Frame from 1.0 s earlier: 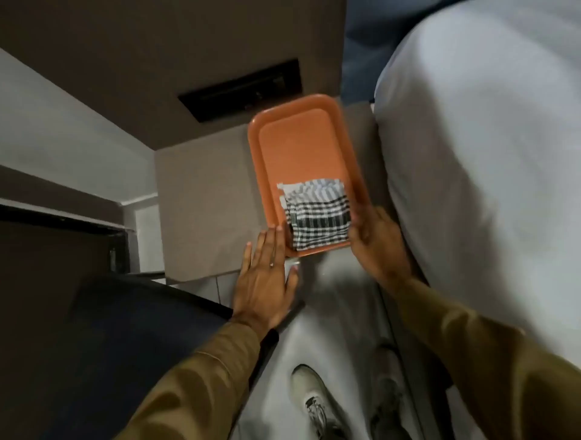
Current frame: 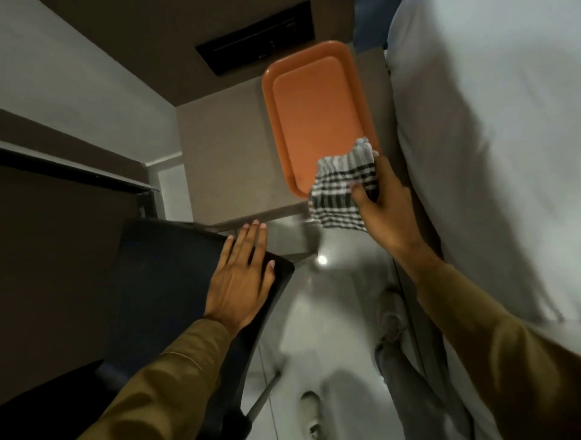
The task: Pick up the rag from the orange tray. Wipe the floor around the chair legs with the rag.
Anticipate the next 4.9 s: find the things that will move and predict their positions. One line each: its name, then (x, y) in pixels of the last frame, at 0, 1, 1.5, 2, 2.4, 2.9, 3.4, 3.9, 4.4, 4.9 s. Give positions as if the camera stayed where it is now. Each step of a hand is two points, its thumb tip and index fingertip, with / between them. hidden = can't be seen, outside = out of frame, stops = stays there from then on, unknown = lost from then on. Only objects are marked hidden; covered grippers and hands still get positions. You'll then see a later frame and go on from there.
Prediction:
black and white checkered rag: (343, 189) (310, 428) (262, 408) (261, 414) (270, 397) (277, 389) (270, 394) (269, 386) (271, 395) (258, 411)
left hand: (270, 260)/(260, 225) (260, 377)/(252, 344) (265, 380)/(257, 349) (266, 378)/(263, 348) (263, 376)/(262, 346) (262, 377)/(262, 348) (262, 378)/(262, 346) (262, 377)/(262, 346) (261, 378)/(263, 346) (260, 379)/(259, 343)
right hand: (356, 182)/(360, 157) outside/(308, 436) (255, 430)/(267, 417) outside/(264, 417) (272, 406)/(274, 392) (280, 399)/(277, 387) (277, 408)/(279, 395) (270, 402)/(265, 387) (267, 411)/(269, 395) (256, 429)/(251, 418)

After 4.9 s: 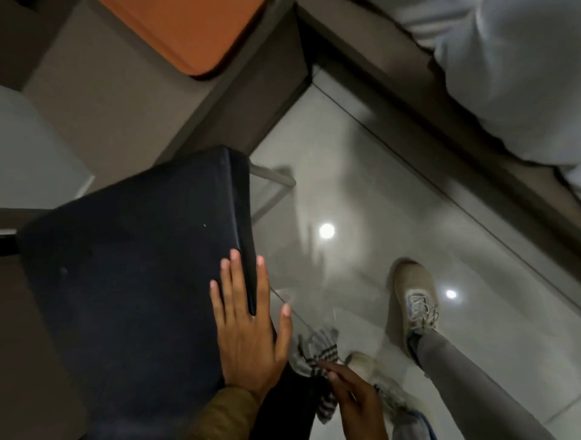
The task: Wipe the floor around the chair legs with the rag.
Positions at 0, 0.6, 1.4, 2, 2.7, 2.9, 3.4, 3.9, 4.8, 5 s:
black and white checkered rag: (320, 360) (320, 180) (261, 146) (248, 139) (248, 138) (274, 158) (255, 152) (246, 135) (257, 147) (252, 76)
left hand: (281, 299)/(253, 257) (230, 134)/(204, 102) (232, 131)/(209, 109) (233, 137)/(212, 111) (234, 135)/(208, 108) (235, 122)/(208, 108) (236, 121)/(212, 105) (237, 128)/(213, 112) (227, 135)/(208, 103) (222, 125)/(200, 105)
right hand: (328, 378)/(314, 369) (336, 187)/(334, 170) (258, 161)/(255, 147) (254, 156)/(241, 143) (252, 150)/(243, 142) (275, 157)/(271, 153) (263, 156)/(253, 151) (250, 151)/(244, 136) (269, 137)/(257, 137) (278, 73)/(253, 57)

